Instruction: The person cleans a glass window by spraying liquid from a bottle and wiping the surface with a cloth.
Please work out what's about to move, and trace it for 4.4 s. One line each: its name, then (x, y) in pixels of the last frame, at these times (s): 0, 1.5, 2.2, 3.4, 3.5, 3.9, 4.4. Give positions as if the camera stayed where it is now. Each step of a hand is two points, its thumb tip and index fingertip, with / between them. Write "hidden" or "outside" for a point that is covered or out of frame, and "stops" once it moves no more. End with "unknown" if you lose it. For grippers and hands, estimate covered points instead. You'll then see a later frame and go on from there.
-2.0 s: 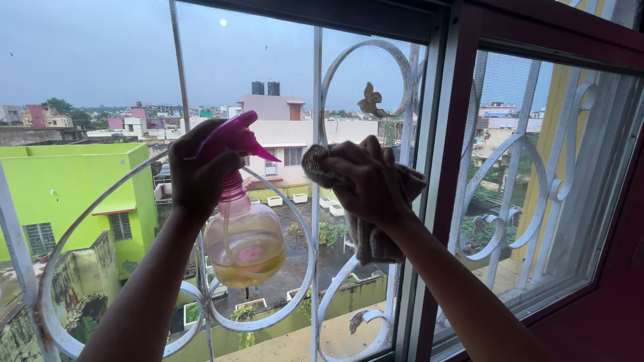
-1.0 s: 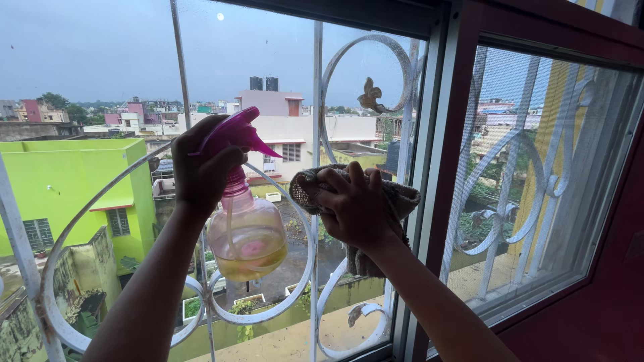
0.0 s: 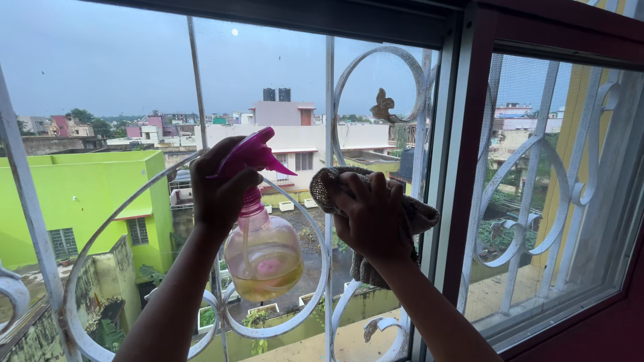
clear spray bottle with pink trigger: (258, 227) (262, 246) (263, 255) stops
grey-brown cleaning cloth: (374, 217) (378, 216) (368, 190) (378, 204) (372, 186) (373, 201) (377, 228)
left hand: (254, 173)/(261, 138) (259, 197)/(263, 164) (262, 209)/(266, 175) stops
right hand: (339, 212)/(332, 191) (342, 213)/(333, 190) (332, 190)/(319, 159) (341, 212)/(335, 193) (343, 195)/(332, 171) (336, 204)/(331, 184) (344, 233)/(338, 216)

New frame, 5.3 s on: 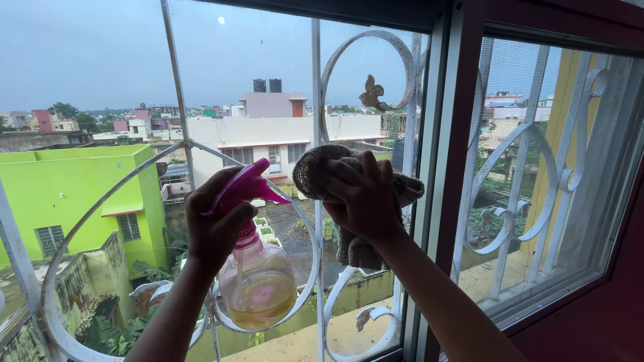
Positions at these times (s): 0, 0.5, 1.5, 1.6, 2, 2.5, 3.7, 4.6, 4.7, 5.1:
grey-brown cleaning cloth: (359, 196) (362, 226) (362, 225) (362, 232) (366, 248) (358, 221) (359, 222) (357, 269) (358, 258) (348, 224)
left hand: (250, 207)/(250, 169) (248, 209)/(253, 173) (249, 213)/(250, 174) (249, 214)/(249, 174) (247, 217)/(250, 177) (248, 218)/(251, 179) (246, 224)/(249, 182) (243, 227)/(246, 185) (244, 224)/(245, 183) (245, 230)/(249, 185)
right hand: (323, 198)/(315, 175) (328, 233)/(319, 216) (332, 230)/(323, 213) (330, 234)/(321, 217) (339, 250)/(329, 232) (321, 214)/(321, 199) (326, 221)/(319, 201) (328, 267)/(320, 253) (327, 252)/(320, 239) (318, 220)/(311, 200)

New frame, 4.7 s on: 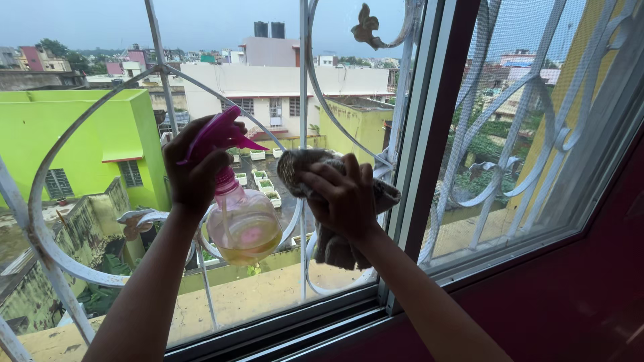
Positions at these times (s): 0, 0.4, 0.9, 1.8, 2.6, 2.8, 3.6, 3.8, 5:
clear spray bottle with pink trigger: (235, 197) (235, 198) (236, 202) (238, 202) (240, 207) (239, 210) (242, 220) (245, 234) (247, 242)
grey-brown cleaning cloth: (338, 197) (330, 162) (332, 191) (339, 175) (343, 223) (343, 193) (339, 211) (339, 221) (338, 221)
left hand: (223, 156)/(224, 113) (224, 161)/(227, 116) (225, 165)/(227, 121) (226, 165)/(228, 123) (226, 170)/(229, 128) (229, 173)/(228, 133) (234, 184)/(236, 147) (241, 199)/(244, 162) (244, 208)/(247, 172)
right hand: (308, 190)/(302, 177) (300, 157)/(293, 136) (301, 190)/(296, 171) (308, 173)/(303, 155) (318, 224)/(308, 207) (316, 190)/(308, 169) (308, 207)/(303, 193) (311, 217)/(305, 203) (310, 219)/(301, 205)

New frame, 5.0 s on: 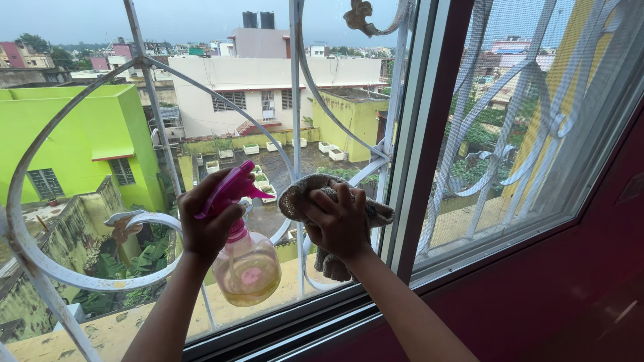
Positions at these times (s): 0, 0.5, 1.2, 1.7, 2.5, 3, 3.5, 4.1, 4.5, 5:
clear spray bottle with pink trigger: (241, 241) (239, 243) (242, 245) (242, 246) (245, 252) (248, 255) (249, 262) (252, 265) stops
grey-brown cleaning cloth: (335, 216) (346, 198) (336, 214) (340, 233) (338, 209) (338, 236) (338, 191) (332, 224) (335, 233) (343, 207)
left hand: (237, 207)/(239, 169) (237, 204)/(237, 169) (239, 210)/(239, 172) (238, 211)/(239, 173) (240, 219)/(241, 181) (242, 223)/(242, 185) (246, 229)/(244, 192) (249, 234)/(245, 197) (249, 234)/(247, 198) (251, 238)/(247, 202)
right hand: (305, 215)/(296, 201) (317, 197)/(310, 183) (306, 210)/(297, 193) (314, 232)/(304, 222) (308, 207)/(301, 188) (311, 230)/(302, 217) (314, 186)/(300, 155) (305, 223)/(292, 206) (311, 234)/(295, 218) (320, 204)/(308, 178)

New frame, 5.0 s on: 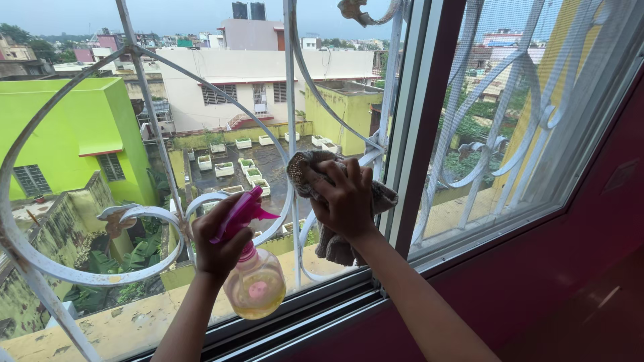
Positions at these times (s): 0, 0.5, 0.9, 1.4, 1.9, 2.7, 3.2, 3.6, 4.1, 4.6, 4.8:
clear spray bottle with pink trigger: (250, 261) (252, 262) (253, 264) (253, 268) (253, 270) (255, 283) (259, 293) (260, 298) stops
grey-brown cleaning cloth: (340, 198) (339, 221) (339, 234) (342, 214) (335, 217) (336, 247) (327, 222) (328, 229) (330, 237) (342, 268) (342, 254)
left hand: (248, 230)/(244, 194) (252, 233)/(244, 196) (253, 235)/(245, 198) (253, 239)/(248, 202) (254, 242)/(251, 204) (261, 255)/(259, 220) (265, 266)/(263, 232) (265, 271)/(263, 239) stops
right hand: (316, 196)/(304, 170) (313, 222)/(304, 204) (314, 233)/(301, 213) (317, 210)/(311, 197) (309, 215)/(303, 201) (310, 242)/(298, 227) (300, 221)/(290, 201) (301, 228)/(291, 211) (307, 236)/(295, 221) (319, 266)/(310, 257) (320, 249)/(310, 232)

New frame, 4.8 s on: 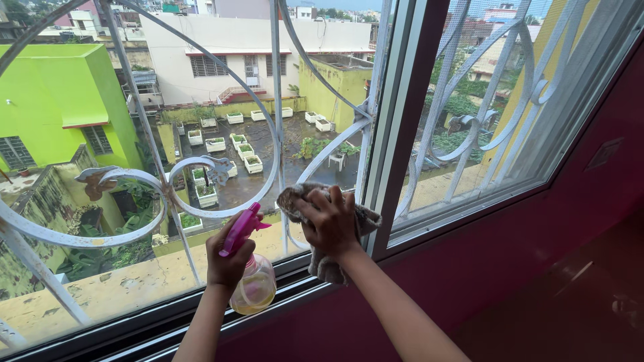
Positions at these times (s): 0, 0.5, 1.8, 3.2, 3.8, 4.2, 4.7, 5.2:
clear spray bottle with pink trigger: (250, 264) (249, 268) (241, 281) stops
grey-brown cleaning cloth: (328, 223) (318, 209) (333, 227) (325, 253) (322, 265) (323, 240) (322, 246) (325, 263)
left hand: (249, 241)/(248, 209) (255, 242)/(251, 213) (239, 256)/(236, 236) (240, 257)/(241, 244) stops
right hand: (306, 218)/(296, 201) (293, 205)/(285, 193) (312, 217)/(304, 205) (306, 258)/(301, 237) (309, 274)/(298, 256) (310, 243)/(300, 224) (309, 253)/(299, 236) (317, 271)/(300, 253)

